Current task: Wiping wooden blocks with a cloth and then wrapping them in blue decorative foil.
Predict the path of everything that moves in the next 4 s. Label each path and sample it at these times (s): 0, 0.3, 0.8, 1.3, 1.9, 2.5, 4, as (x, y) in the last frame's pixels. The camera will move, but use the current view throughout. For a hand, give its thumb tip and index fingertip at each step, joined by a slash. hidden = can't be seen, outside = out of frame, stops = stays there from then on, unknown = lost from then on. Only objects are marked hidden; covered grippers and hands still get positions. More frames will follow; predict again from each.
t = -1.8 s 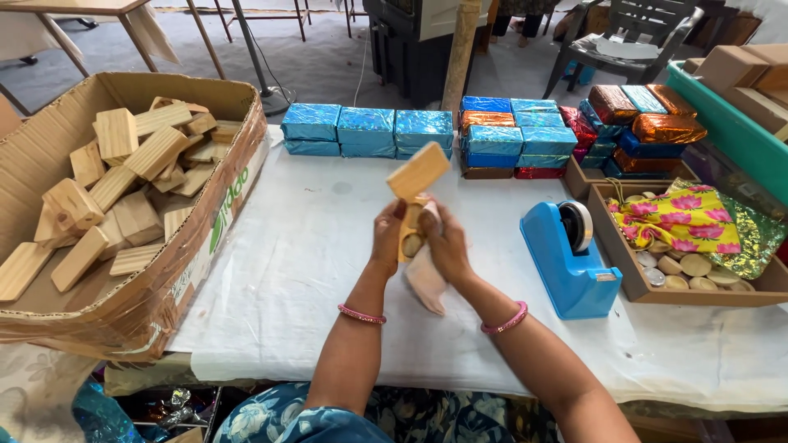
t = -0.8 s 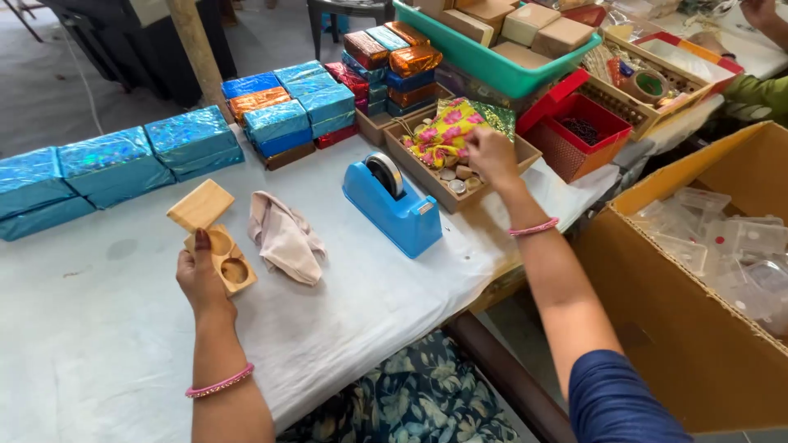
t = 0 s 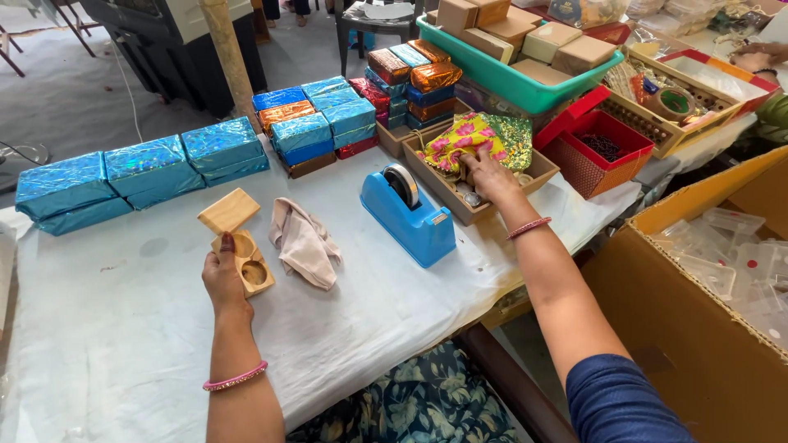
wooden block box with swivel lid: (243, 249) (243, 247) (228, 238) (244, 243) (212, 240) (226, 241) (189, 240)
pale pink cloth: (304, 242) (304, 242) (304, 242) (304, 242) (304, 242) (304, 242) (236, 255)
small round wooden disc: hidden hidden (476, 143) (228, 237) (208, 239) (222, 238) (189, 240)
small round wooden disc: hidden hidden (478, 159) (384, 192) (233, 244) (229, 267) (212, 261)
left hand: (225, 233)/(234, 243) (226, 232)/(233, 242) (201, 235)/(224, 226) (206, 234)/(234, 225) (206, 238)/(207, 229) (190, 234)/(214, 224) (154, 244)/(185, 227)
right hand: (483, 178)/(462, 156) (484, 178)/(466, 162) (481, 141)/(480, 139) (243, 240)/(235, 234) (240, 249)/(237, 233) (234, 265)/(220, 244) (253, 253)/(253, 256)

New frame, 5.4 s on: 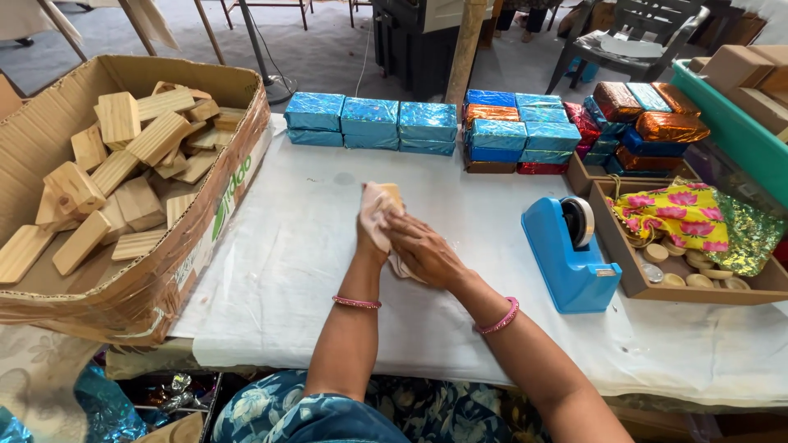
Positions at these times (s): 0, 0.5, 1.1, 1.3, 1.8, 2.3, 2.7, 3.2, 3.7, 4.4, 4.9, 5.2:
wooden block box with swivel lid: (385, 209) (382, 206) (431, 230) (392, 198) (405, 211) (443, 223) (401, 211) (382, 205) (432, 225) (413, 206) (432, 202) (429, 202)
pale pink cloth: (380, 228) (409, 252) (452, 198) (379, 204) (426, 242) (466, 194) (406, 207) (408, 259) (452, 192) (432, 227) (472, 190) (453, 182)
left hand: (366, 191)/(391, 190) (371, 189)/(373, 185) (438, 216)/(433, 198) (383, 192)/(396, 181) (396, 195)/(393, 185) (445, 221)/(427, 195) (385, 191)/(397, 178) (365, 191)/(363, 184) (432, 211)/(435, 191) (409, 198)/(412, 180) (422, 199)/(396, 187) (430, 204)/(428, 178)
right hand: (397, 248)/(380, 227) (401, 227)/(404, 206) (455, 196)/(460, 180) (386, 256)/(384, 215) (431, 217)/(416, 226) (479, 189)/(470, 178) (404, 226)/(409, 192) (395, 236)/(397, 222) (445, 204)/(457, 181) (441, 208)/(430, 200) (474, 189)/(486, 175) (444, 204)/(470, 168)

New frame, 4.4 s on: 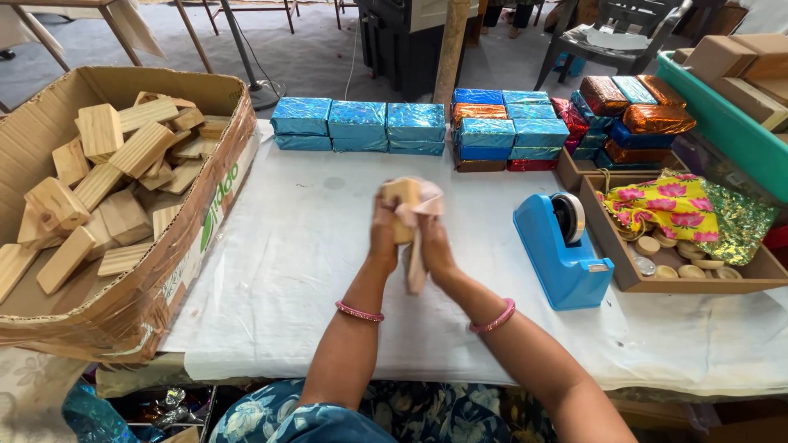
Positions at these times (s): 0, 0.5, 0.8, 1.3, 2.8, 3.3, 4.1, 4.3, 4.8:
wooden block box with swivel lid: (401, 208) (419, 203) (416, 203) (434, 207) (410, 198) (415, 199) (423, 202) (398, 202) (377, 210)
pale pink cloth: (420, 228) (458, 190) (438, 183) (459, 192) (389, 220) (400, 211) (404, 248) (398, 255) (417, 264)
left hand: (396, 200)/(399, 182) (409, 200)/(384, 189) (418, 205)/(415, 179) (433, 214)/(426, 186) (379, 196)/(392, 183) (378, 197)/(405, 186) (373, 196)/(420, 199) (347, 196)/(399, 196) (370, 196)/(381, 195)
right hand: (429, 208)/(418, 201) (461, 188)/(472, 174) (431, 204)/(455, 168) (467, 194)/(455, 177) (388, 244)/(390, 198) (400, 227)/(405, 184) (403, 239)/(397, 221) (395, 252)/(392, 248) (424, 240)/(418, 239)

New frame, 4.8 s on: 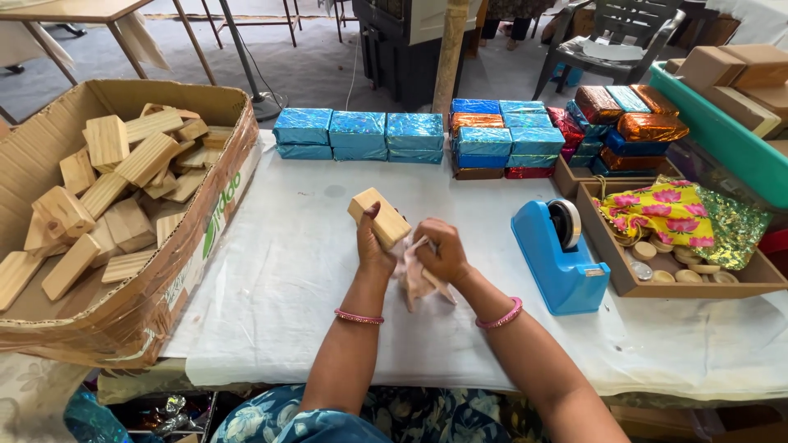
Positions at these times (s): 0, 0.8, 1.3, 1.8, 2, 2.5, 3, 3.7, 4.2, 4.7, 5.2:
wooden block box with swivel lid: (379, 218) (376, 214) (426, 218) (418, 227) (410, 226) (420, 217) (414, 211) (403, 229) (409, 231) (419, 229) (389, 201)
pale pink cloth: (419, 271) (398, 263) (447, 218) (441, 238) (420, 209) (435, 242) (423, 258) (418, 217) (427, 241) (429, 215) (407, 249)
left hand: (372, 204)/(383, 203) (371, 205)/(371, 198) (429, 230)/(400, 196) (426, 240)/(397, 190) (415, 235)/(405, 192) (432, 227)/(405, 191) (403, 205)/(395, 192) (416, 241)/(398, 202) (420, 241)/(406, 212) (418, 221)/(418, 205) (387, 205)/(374, 184)
right hand: (425, 247)/(420, 246) (391, 238)/(400, 209) (456, 197)/(458, 188) (447, 207)/(440, 207) (415, 232)/(410, 214) (448, 198)/(432, 198) (439, 211)/(419, 217) (420, 236)/(413, 219) (425, 222)/(420, 203) (430, 206)/(441, 186) (401, 231)/(410, 212)

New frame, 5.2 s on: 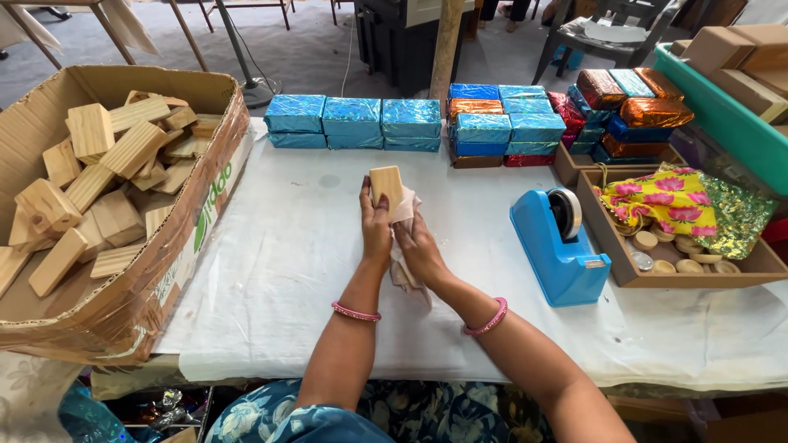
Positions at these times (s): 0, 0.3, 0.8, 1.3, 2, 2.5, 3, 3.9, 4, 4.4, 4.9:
wooden block box with swivel lid: (387, 192) (423, 211) (399, 203) (402, 221) (422, 215) (378, 198) (419, 230) (409, 199) (412, 200) (405, 192) (427, 211)
pale pink cloth: (405, 240) (435, 232) (423, 232) (408, 214) (438, 233) (404, 247) (435, 201) (432, 205) (429, 196) (428, 204) (451, 183)
left hand: (384, 195)/(371, 174) (423, 219)/(411, 184) (390, 197)/(372, 190) (405, 224)/(390, 184) (436, 228)/(420, 190) (375, 195)/(363, 183) (416, 207)/(434, 213) (387, 198)/(397, 186) (393, 197)/(406, 187) (382, 191)/(402, 190) (409, 202)/(424, 199)
right hand: (398, 222)/(408, 203) (446, 189)/(438, 177) (429, 196)/(426, 190) (403, 222)/(403, 207) (446, 190)/(428, 195) (397, 220)/(393, 213) (444, 193)/(447, 175) (442, 199)/(438, 176) (431, 206)/(433, 175) (442, 204)/(440, 175) (446, 191)/(464, 159)

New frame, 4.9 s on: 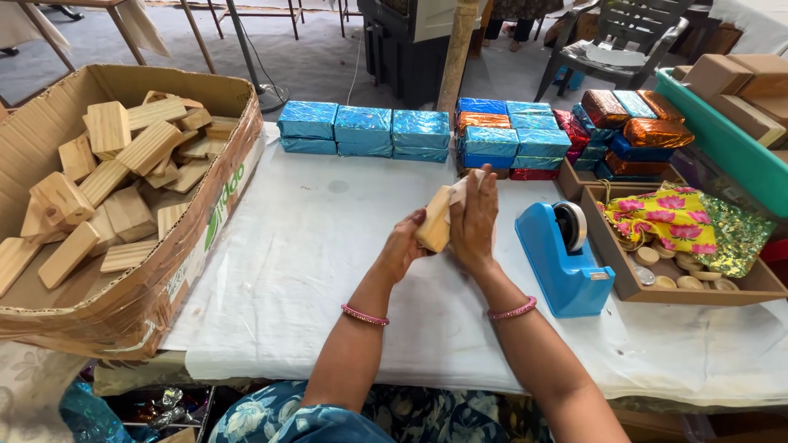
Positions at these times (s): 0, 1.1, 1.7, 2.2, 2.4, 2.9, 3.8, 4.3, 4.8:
wooden block box with swivel lid: (436, 219) (422, 218) (431, 223) (427, 216) (391, 195) (430, 223) (411, 220) (426, 225) (425, 226)
pale pink cloth: (461, 192) (444, 201) (451, 235) (441, 216) (416, 239) (444, 250) (436, 207) (442, 237) (442, 240)
left hand: (418, 209)/(433, 207) (416, 207)/(429, 205) (430, 219)/(436, 212) (433, 215)/(420, 199) (382, 202)/(382, 183) (432, 217)/(430, 198) (428, 228)/(411, 213) (432, 235)/(422, 216) (431, 235)/(419, 219)
right hand: (456, 200)/(474, 170) (425, 218)/(443, 178) (470, 194)/(454, 187) (439, 208)/(451, 179) (391, 243)/(397, 207) (454, 203)/(437, 202) (428, 216)/(430, 190) (442, 216)/(442, 196) (443, 209)/(432, 206)

